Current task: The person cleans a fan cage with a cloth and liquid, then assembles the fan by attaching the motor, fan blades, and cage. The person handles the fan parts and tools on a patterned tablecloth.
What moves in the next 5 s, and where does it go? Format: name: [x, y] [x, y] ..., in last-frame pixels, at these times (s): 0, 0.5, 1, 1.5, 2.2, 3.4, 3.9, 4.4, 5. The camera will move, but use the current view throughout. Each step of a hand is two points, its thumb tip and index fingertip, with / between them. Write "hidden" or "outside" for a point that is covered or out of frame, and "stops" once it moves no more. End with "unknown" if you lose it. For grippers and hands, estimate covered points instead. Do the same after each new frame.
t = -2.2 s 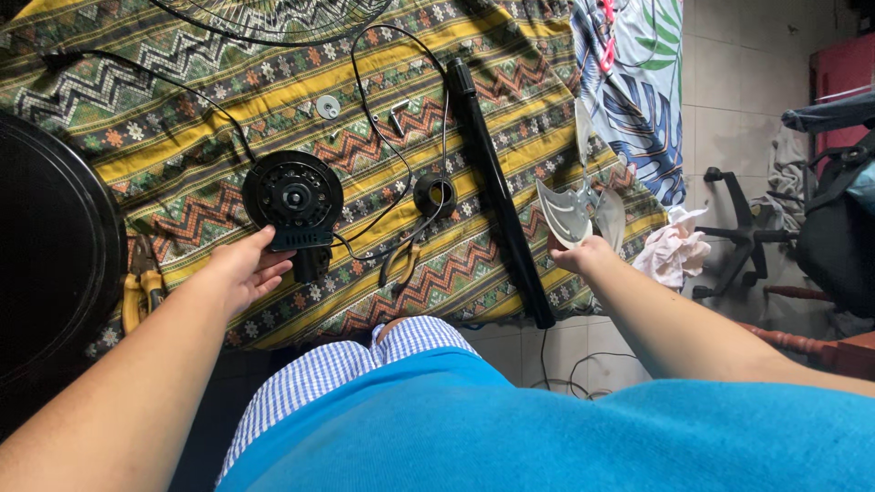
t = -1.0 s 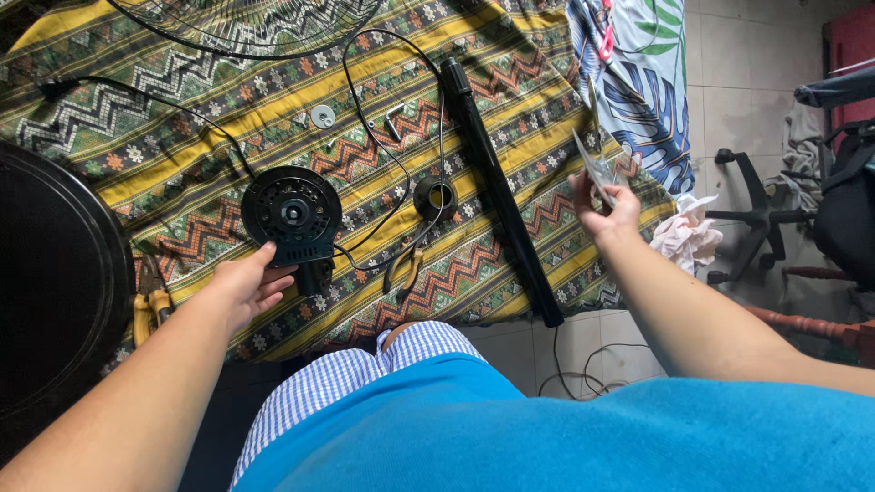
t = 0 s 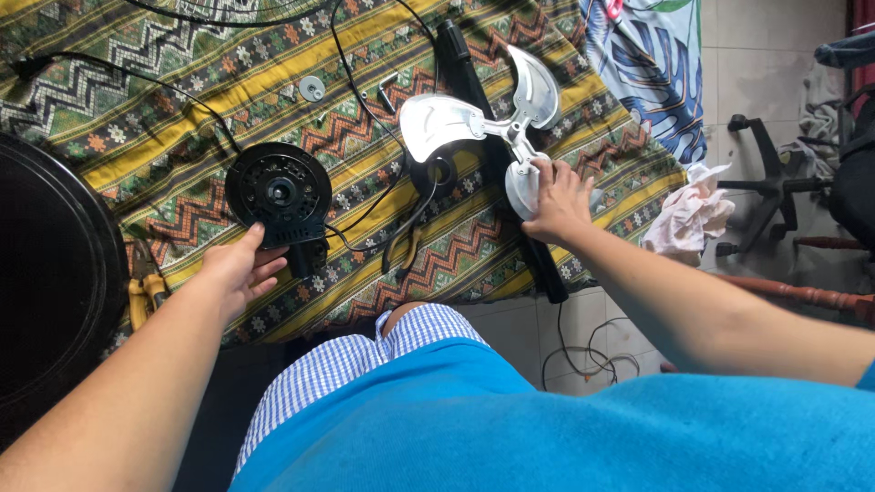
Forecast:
silver three-blade fan propeller: [510, 133] [490, 144] [482, 145] [525, 110] [423, 145] [299, 207] [296, 187] [302, 199] [299, 191]
left hand: [258, 227]/[272, 238] [257, 232]/[270, 244] [259, 233]/[274, 249] [265, 233]/[277, 249] [271, 236]/[281, 250] [282, 243]/[283, 251] stops
right hand: [525, 228]/[538, 161] [484, 181]/[511, 137] [471, 175]/[478, 128] [519, 120]/[541, 91] [443, 146]/[419, 155] [318, 206]/[317, 204] [316, 190]/[320, 193] [319, 198]/[324, 205] [322, 187]/[315, 194]

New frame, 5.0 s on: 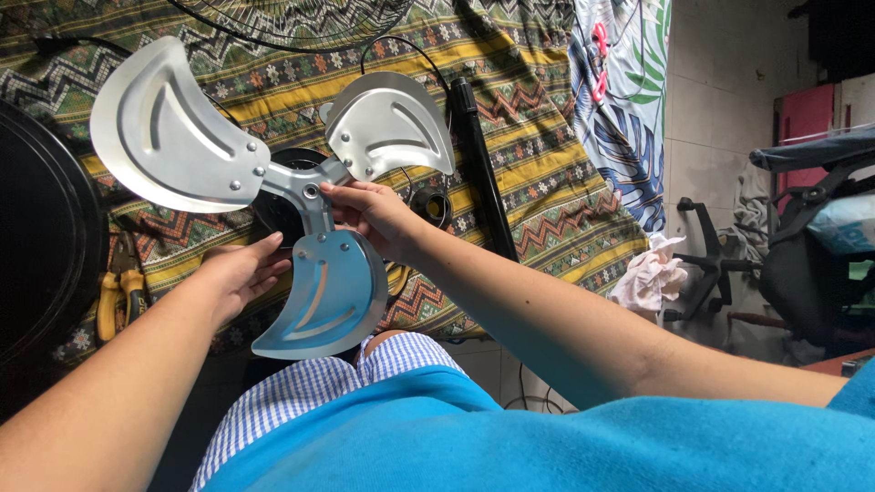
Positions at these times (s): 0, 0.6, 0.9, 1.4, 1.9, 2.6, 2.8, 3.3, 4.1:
right hand: [331, 189]/[322, 195] [328, 193]/[326, 203] [324, 196]/[324, 205] [317, 199]/[327, 209] [317, 210]/[343, 190] [325, 214]/[296, 173] [337, 198]/[302, 167] [346, 216]/[316, 167] [355, 142]/[275, 114]

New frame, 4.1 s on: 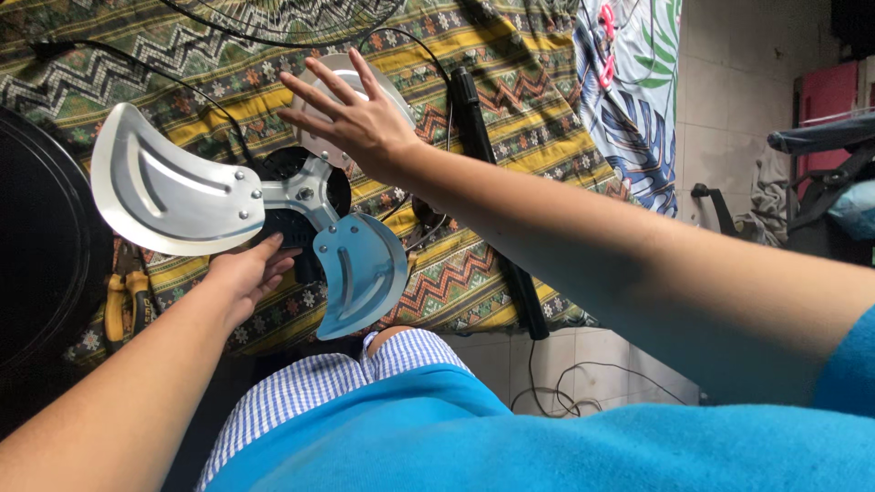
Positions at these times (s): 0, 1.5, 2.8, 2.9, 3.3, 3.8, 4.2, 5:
silver three-blade fan propeller: [305, 194] [296, 214] [379, 233] [377, 232] [313, 209] [324, 197] [369, 210] [347, 208]
black fan motor with cord: [297, 202] [291, 211] [354, 226] [352, 226] [294, 203] [307, 211] [349, 208] [303, 191]
left hand: [277, 239]/[280, 248] [263, 227]/[268, 260] [291, 213]/[264, 233] [288, 211]/[267, 229] [220, 224]/[228, 232] [237, 235]/[224, 219] [292, 221]/[290, 212] [206, 299]/[201, 298]
right hand: [357, 138]/[277, 113] [368, 220]/[342, 142] [501, 449]/[499, 447] [496, 446]/[494, 443] [508, 414]/[506, 411] [495, 330]/[496, 320] [479, 259]/[480, 243] [502, 239]/[500, 237]

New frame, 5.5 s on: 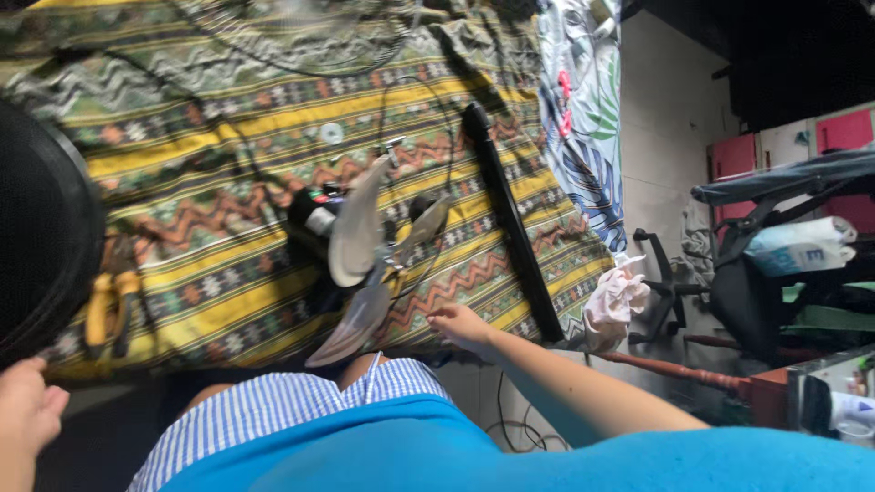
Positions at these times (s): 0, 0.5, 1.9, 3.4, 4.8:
round black fan base: [25, 232] outside outside outside outside
left hand: [46, 352]/[44, 360] [18, 356]/[77, 345] outside outside outside
right hand: [431, 320]/[426, 320] [381, 354]/[382, 352] [318, 312]/[320, 327] [239, 302]/[256, 241] [317, 338]/[313, 342]

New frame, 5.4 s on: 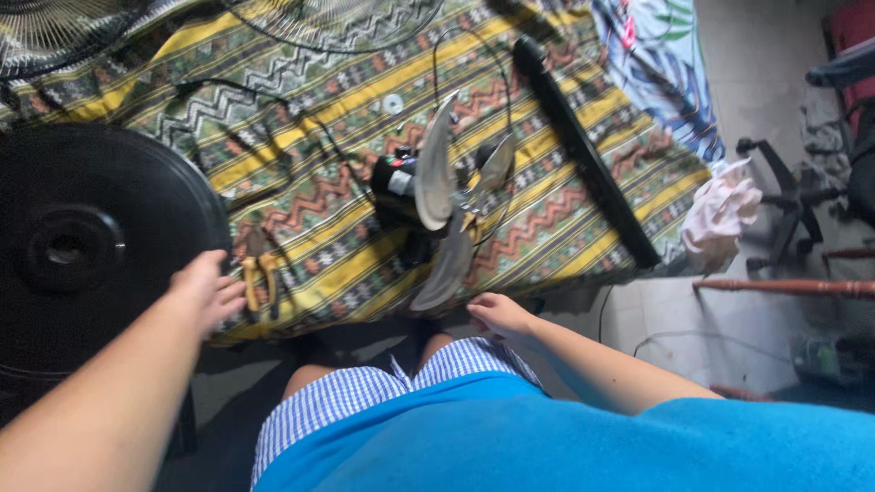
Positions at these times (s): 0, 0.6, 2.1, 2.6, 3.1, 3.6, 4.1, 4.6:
silver three-blade fan propeller: [461, 205] [461, 205] [491, 211] [462, 201] [443, 175] [450, 161] [452, 160] [457, 153]
black fan motor with cord: [406, 191] [406, 191] [406, 191] [422, 201] [411, 183] [416, 175] [413, 170] [419, 168]
left hand: [220, 255]/[221, 266] [381, 268]/[379, 267] [347, 314]/[343, 317] [358, 235]/[357, 237] [354, 236]/[353, 233] [400, 226]/[392, 185] [412, 192]/[405, 175] [400, 179]/[397, 177]
right hand: [470, 309]/[469, 311] [549, 303]/[546, 305] [466, 217]/[466, 227] [426, 208]/[435, 221] [407, 184]/[418, 196] [407, 184]/[414, 193] [408, 211]/[402, 202] [439, 165]/[428, 147]

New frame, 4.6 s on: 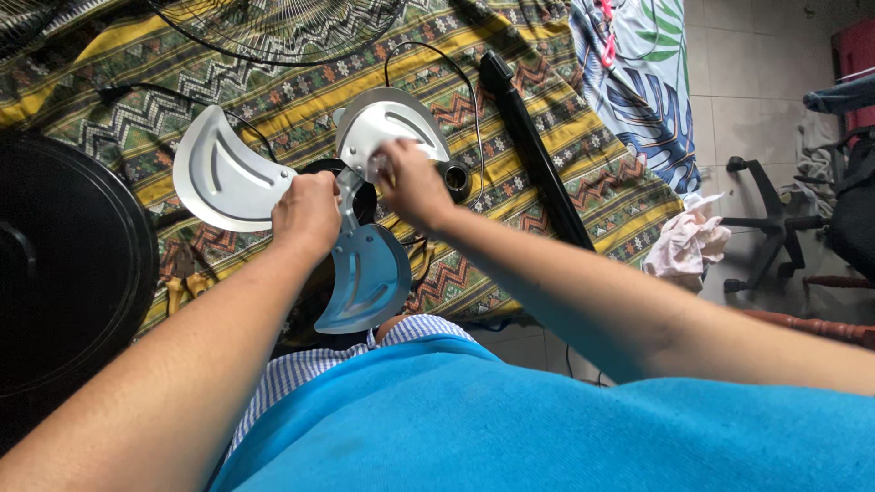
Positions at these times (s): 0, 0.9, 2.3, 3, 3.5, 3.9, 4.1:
left hand: [336, 195]/[335, 192] [332, 198]/[329, 197] [332, 204]/[329, 203] [315, 204]/[320, 208] [314, 203]/[309, 206] stops
right hand: [384, 181]/[372, 161] [417, 156]/[378, 104] [418, 176]/[385, 118] [409, 179]/[384, 120] [406, 241]/[398, 216] [428, 261]/[414, 254] [429, 258]/[415, 250]

